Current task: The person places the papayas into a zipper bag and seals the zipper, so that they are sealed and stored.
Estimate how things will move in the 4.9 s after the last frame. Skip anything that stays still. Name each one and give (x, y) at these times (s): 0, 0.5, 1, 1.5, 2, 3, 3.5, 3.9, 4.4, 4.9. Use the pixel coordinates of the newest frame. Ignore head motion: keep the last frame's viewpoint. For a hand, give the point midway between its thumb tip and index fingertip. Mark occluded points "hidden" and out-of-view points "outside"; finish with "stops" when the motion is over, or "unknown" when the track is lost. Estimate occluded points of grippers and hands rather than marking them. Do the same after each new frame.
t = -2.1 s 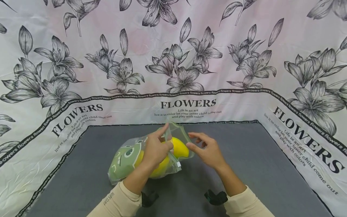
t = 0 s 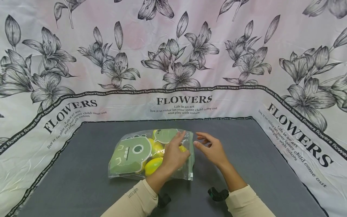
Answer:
left hand: (188, 140) (186, 140) (183, 141) (182, 151) (186, 162) (189, 172) stops
right hand: (198, 138) (198, 138) (198, 140) (196, 147) (196, 158) (192, 172) (191, 173) (190, 172) (189, 165) (189, 159)

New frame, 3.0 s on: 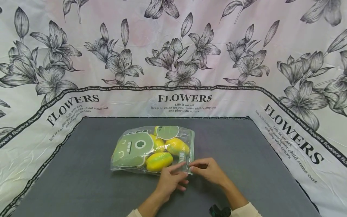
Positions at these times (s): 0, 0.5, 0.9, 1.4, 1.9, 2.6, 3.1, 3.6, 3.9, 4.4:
right hand: (192, 167) (192, 167) (191, 167) (190, 160) (190, 155) (190, 148) (190, 140) (189, 132) (188, 126) (190, 122)

